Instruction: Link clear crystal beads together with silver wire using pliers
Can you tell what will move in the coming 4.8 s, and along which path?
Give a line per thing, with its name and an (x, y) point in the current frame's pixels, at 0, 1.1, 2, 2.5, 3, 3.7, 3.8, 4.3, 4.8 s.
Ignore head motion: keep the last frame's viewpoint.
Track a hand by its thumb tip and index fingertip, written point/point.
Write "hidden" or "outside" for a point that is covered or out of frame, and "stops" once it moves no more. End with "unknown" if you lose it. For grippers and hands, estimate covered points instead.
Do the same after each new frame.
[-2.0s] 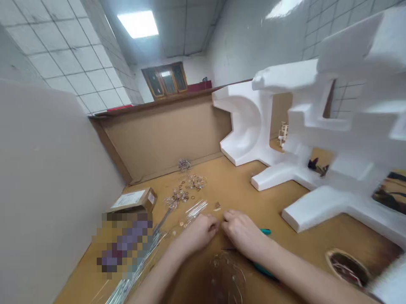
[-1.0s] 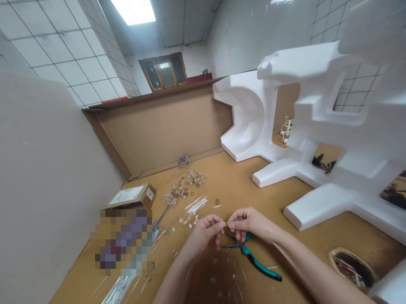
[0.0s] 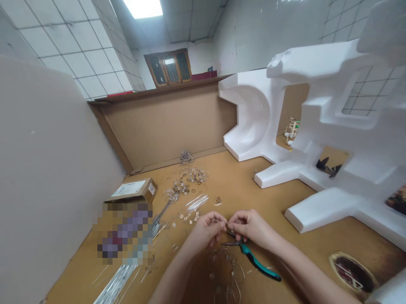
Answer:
teal-handled needle-nose pliers: (249, 252) (257, 222) (253, 222) (258, 219) (258, 216) (250, 225) (249, 225) (249, 226) (259, 232)
short silver wire link with crystal bead: (226, 225) (213, 224) (219, 230) (223, 228) (216, 223) (218, 234) (217, 234) (218, 234) (224, 228)
left hand: (228, 223)/(224, 223) (216, 221)/(212, 225) (220, 226)/(216, 229) (222, 222)/(221, 226) (216, 221)/(212, 234) (220, 227)/(212, 239) (220, 227)/(212, 239) (221, 229)/(212, 241) (224, 232)/(214, 244)
right hand: (227, 225)/(229, 229) (269, 231)/(257, 218) (268, 212)/(254, 210) (286, 221)/(272, 221) (271, 213)/(255, 205) (271, 214)/(248, 211) (270, 215)/(247, 212) (266, 214)/(246, 212) (288, 233)/(274, 236)

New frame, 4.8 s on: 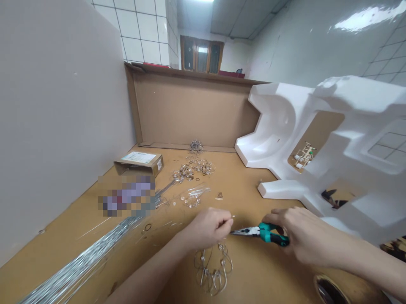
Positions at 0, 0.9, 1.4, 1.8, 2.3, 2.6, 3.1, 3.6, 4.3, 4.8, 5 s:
teal-handled needle-nose pliers: (263, 232) (249, 238) (254, 234) stops
ring of silver wire loops and crystal beads: (213, 266) (213, 266) (213, 266) (217, 266) (220, 266) (220, 262) (218, 263) (220, 264) (210, 259) (209, 257) (214, 263)
short silver wire link with crystal bead: (232, 218) (231, 221) (231, 230) hidden hidden hidden hidden hidden hidden hidden hidden
left hand: (231, 222)/(220, 229) (227, 220)/(216, 229) (230, 235)/(223, 241) (218, 249)/(227, 231) (219, 248)/(225, 247) (217, 243)/(222, 241) (217, 243)/(222, 240) (217, 246)/(224, 242) (209, 232)/(211, 235) (208, 232)/(213, 235) (212, 235)/(217, 238)
right hand: (293, 240)/(279, 238) (253, 246)/(250, 232) (232, 232)/(228, 237) (236, 219)/(232, 226) (238, 226)/(234, 231) (231, 240)/(230, 249) (229, 243)/(229, 254) (228, 235)/(227, 244) (221, 234)/(220, 234) (221, 250)/(218, 248) (225, 243)/(221, 247)

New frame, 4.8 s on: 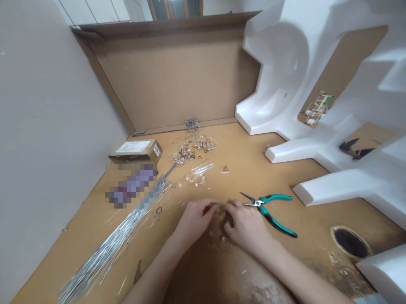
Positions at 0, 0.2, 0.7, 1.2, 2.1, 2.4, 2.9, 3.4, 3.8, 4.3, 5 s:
ring of silver wire loops and crystal beads: (220, 228) (226, 232) (228, 233) (229, 235) (231, 238) (230, 239) (229, 239) (227, 237) (226, 226) stops
left hand: (215, 207)/(221, 208) (219, 209)/(226, 211) (221, 208)/(227, 215) (222, 211)/(228, 217) (222, 217)/(226, 225) (222, 214)/(225, 225) (223, 215)/(224, 220) (219, 212)/(221, 219) (221, 212)/(223, 214) (224, 215)/(225, 212) (225, 208)/(223, 209)
right hand: (231, 220)/(228, 218) (234, 213)/(231, 217) (234, 214)/(233, 218) (234, 213)/(236, 217) (233, 217)/(234, 222) (233, 219)/(233, 223) (234, 217)/(235, 226) (234, 217)/(235, 224) (227, 231)/(226, 213) (227, 231)/(219, 210) (231, 215)/(230, 212)

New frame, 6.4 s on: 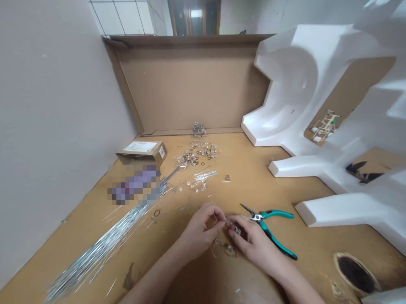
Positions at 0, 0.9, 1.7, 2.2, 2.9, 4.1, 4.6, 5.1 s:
teal-handled needle-nose pliers: (263, 220) (263, 220) (263, 220) (263, 220) (263, 220) (262, 220) (265, 230) (269, 244)
ring of silver wire loops and crystal beads: (226, 241) (224, 248) (224, 252) (223, 254) (222, 255) (229, 258) (226, 256) (226, 255)
left hand: (223, 221)/(223, 223) (222, 214)/(223, 216) (222, 215)/(223, 212) (228, 222)/(226, 219) (225, 220)/(225, 233) stops
right hand: (232, 231)/(226, 226) (228, 230)/(229, 241) (229, 231)/(235, 243) (229, 231)/(237, 244) (229, 236)/(236, 248) (279, 237)/(262, 213) unknown

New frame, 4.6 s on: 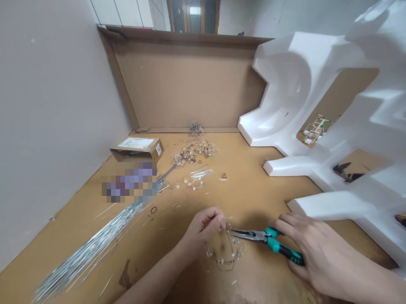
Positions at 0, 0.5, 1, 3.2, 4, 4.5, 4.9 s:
teal-handled needle-nose pliers: (260, 225) (264, 238) (263, 240) (262, 244) (258, 240) (261, 237) (261, 237)
ring of silver wire loops and crystal beads: (225, 249) (225, 248) (225, 249) (231, 244) stops

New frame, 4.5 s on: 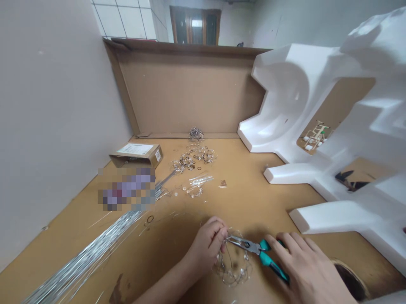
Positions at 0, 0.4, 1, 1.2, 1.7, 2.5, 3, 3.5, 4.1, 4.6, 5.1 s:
teal-handled needle-nose pliers: (261, 251) (261, 251) (262, 253) (261, 254) (265, 258) (274, 244) (275, 228) stops
ring of silver wire loops and crystal beads: (232, 260) (232, 259) (232, 259) (232, 258) (233, 261) (228, 251) (230, 251) (227, 250) (230, 246) (231, 247) (229, 235)
left hand: (226, 229)/(228, 243) (226, 228)/(229, 242) (227, 228)/(226, 241) (227, 229)/(226, 243) (228, 231)/(226, 248) (221, 223)/(223, 231) (204, 240)/(225, 230) (225, 259)/(226, 240) (223, 246)/(226, 228) (233, 264)/(240, 235) (236, 252)/(226, 225)
right hand: (283, 262)/(265, 241) (280, 263)/(266, 243) (280, 265)/(267, 244) (280, 264)/(267, 245) (283, 270)/(270, 256) (284, 260)/(278, 240) (253, 246)/(246, 223) (234, 258)/(228, 220) (231, 250)/(229, 237) (242, 246)/(235, 239) (235, 248)/(238, 198)

